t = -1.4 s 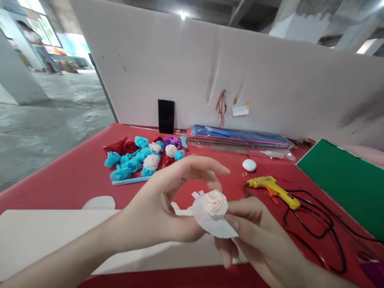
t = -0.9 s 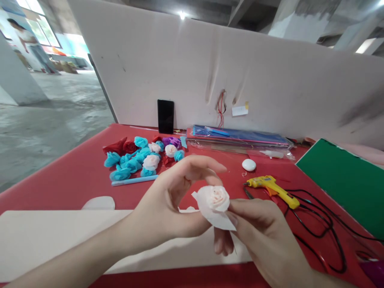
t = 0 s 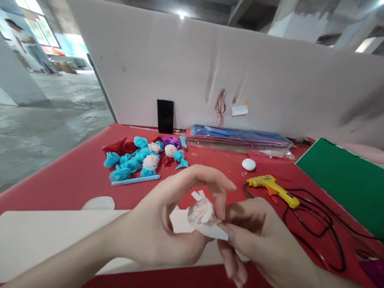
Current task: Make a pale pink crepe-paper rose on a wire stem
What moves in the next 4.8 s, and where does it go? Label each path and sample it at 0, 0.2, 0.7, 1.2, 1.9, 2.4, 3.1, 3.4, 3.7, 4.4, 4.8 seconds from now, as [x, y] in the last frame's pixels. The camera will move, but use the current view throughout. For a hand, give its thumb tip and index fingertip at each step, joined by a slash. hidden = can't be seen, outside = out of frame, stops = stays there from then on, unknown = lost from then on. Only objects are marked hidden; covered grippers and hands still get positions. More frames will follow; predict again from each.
pale pink crepe-paper rose on wire stem: [202, 214] [197, 219] [196, 222] [194, 221] [197, 207] [202, 200] [200, 222] [225, 221] [224, 212] [239, 226] [238, 196]
left hand: [200, 227]/[236, 195] [197, 237]/[231, 222] [203, 223]/[226, 238] [213, 219]/[220, 243] [200, 212]/[221, 222] [203, 209]/[217, 206] [198, 239]/[226, 226] [219, 222]/[223, 201] [220, 203]/[220, 220] [227, 217]/[230, 223] [236, 197]/[224, 175]
right hand: [203, 240]/[217, 255] [207, 230]/[219, 249] [207, 230]/[208, 260] [196, 235]/[195, 261] [220, 229]/[214, 258] [226, 222]/[211, 220] [206, 252]/[203, 261] [214, 222]/[213, 238] [215, 209]/[213, 224] [217, 218]/[223, 224] [220, 201]/[217, 217]

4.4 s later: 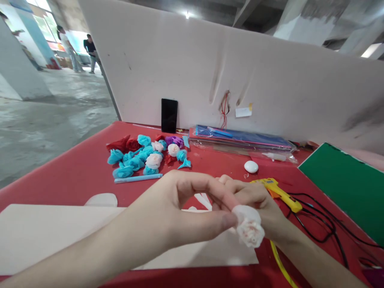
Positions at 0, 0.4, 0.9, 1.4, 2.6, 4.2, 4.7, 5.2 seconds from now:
pale pink crepe-paper rose on wire stem: [249, 228] [247, 198] [241, 195] [240, 190] [232, 190] [247, 215] [250, 216] [253, 216]
left hand: [237, 219]/[240, 225] [246, 199]/[232, 176] [232, 196]/[228, 180] [219, 190]/[221, 200] [214, 188]/[221, 207] [198, 203]/[221, 206] unknown
right hand: [225, 220]/[232, 226] [231, 203]/[225, 219] [227, 206]/[222, 208] [237, 195]/[236, 225] [229, 198]/[226, 210] unknown

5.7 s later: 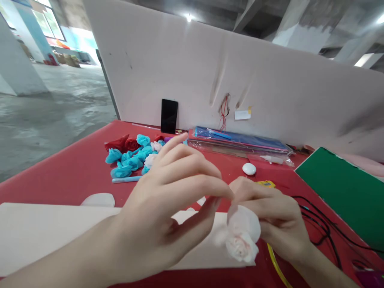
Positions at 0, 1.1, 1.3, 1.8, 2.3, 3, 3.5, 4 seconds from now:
pale pink crepe-paper rose on wire stem: [242, 238] [249, 263] [247, 263] [241, 266] [248, 238] [241, 220] [237, 204] [241, 205]
left hand: [205, 188]/[228, 208] [230, 240]/[238, 267] [227, 238]/[233, 262] [215, 241]/[232, 270] [223, 228]/[232, 242] [232, 225]/[224, 222] [215, 190]/[218, 205] [226, 192]/[220, 205]
right hand: [240, 222]/[233, 237] [256, 237]/[241, 253] [256, 239]/[238, 254] [240, 246]/[232, 255] [229, 233]/[232, 241] [233, 221]/[238, 247] [233, 219]/[243, 237] [232, 213]/[227, 235]

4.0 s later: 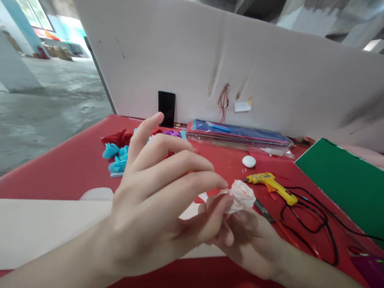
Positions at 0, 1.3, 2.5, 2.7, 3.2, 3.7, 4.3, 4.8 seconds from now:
pale pink crepe-paper rose on wire stem: [241, 196] [243, 196] [240, 199] [240, 197] [246, 194] [237, 184] [229, 182] [226, 183]
left hand: [225, 183]/[219, 197] [224, 184]/[225, 199] [217, 194]/[205, 209] [209, 180]/[212, 195] [230, 190]/[229, 205] [220, 207]/[235, 210] [217, 188]/[209, 201] unknown
right hand: [232, 205]/[227, 227] [228, 206]/[217, 223] [225, 207]/[217, 230] [225, 209]/[215, 214] [232, 201]/[218, 216] [228, 190]/[233, 218] [224, 189]/[228, 212] [222, 190]/[225, 213]

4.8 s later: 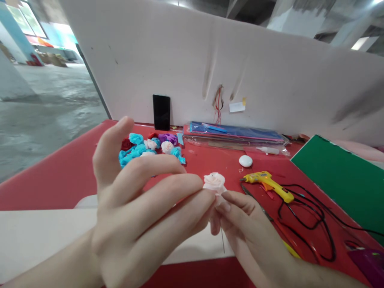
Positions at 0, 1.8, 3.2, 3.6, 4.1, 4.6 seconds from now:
pale pink crepe-paper rose on wire stem: [214, 185] hidden [229, 177] [254, 223] [255, 216] [261, 224]
right hand: [209, 192]/[213, 215] [206, 195]/[205, 223] [227, 181]/[220, 196] [235, 222]/[239, 219] [247, 209]/[243, 210] [245, 215]/[248, 215]

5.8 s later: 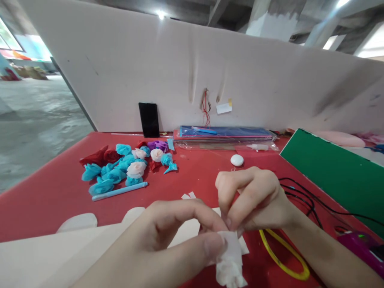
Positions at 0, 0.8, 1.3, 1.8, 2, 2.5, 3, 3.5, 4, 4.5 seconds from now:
pale pink crepe-paper rose on wire stem: [230, 261] [221, 246] [212, 242] [206, 246] [206, 251] [205, 251] [201, 214] [209, 213] [203, 212] hidden
left hand: [230, 239]/[221, 253] [230, 223]/[220, 251] [223, 228]/[223, 249] [216, 225]/[213, 250] [209, 225]/[209, 258] [217, 218]/[207, 257] [199, 214]/[220, 202] [179, 201]/[198, 216] [173, 219]/[203, 217] [182, 203]/[204, 214]
right hand: [230, 247]/[231, 246] [219, 240]/[221, 232] [218, 244]/[220, 234] [217, 246]/[216, 237] [214, 244]/[214, 237] [217, 248]/[212, 235] [210, 222]/[215, 213] [203, 233]/[217, 223] [191, 240]/[210, 225] [203, 226]/[215, 240]

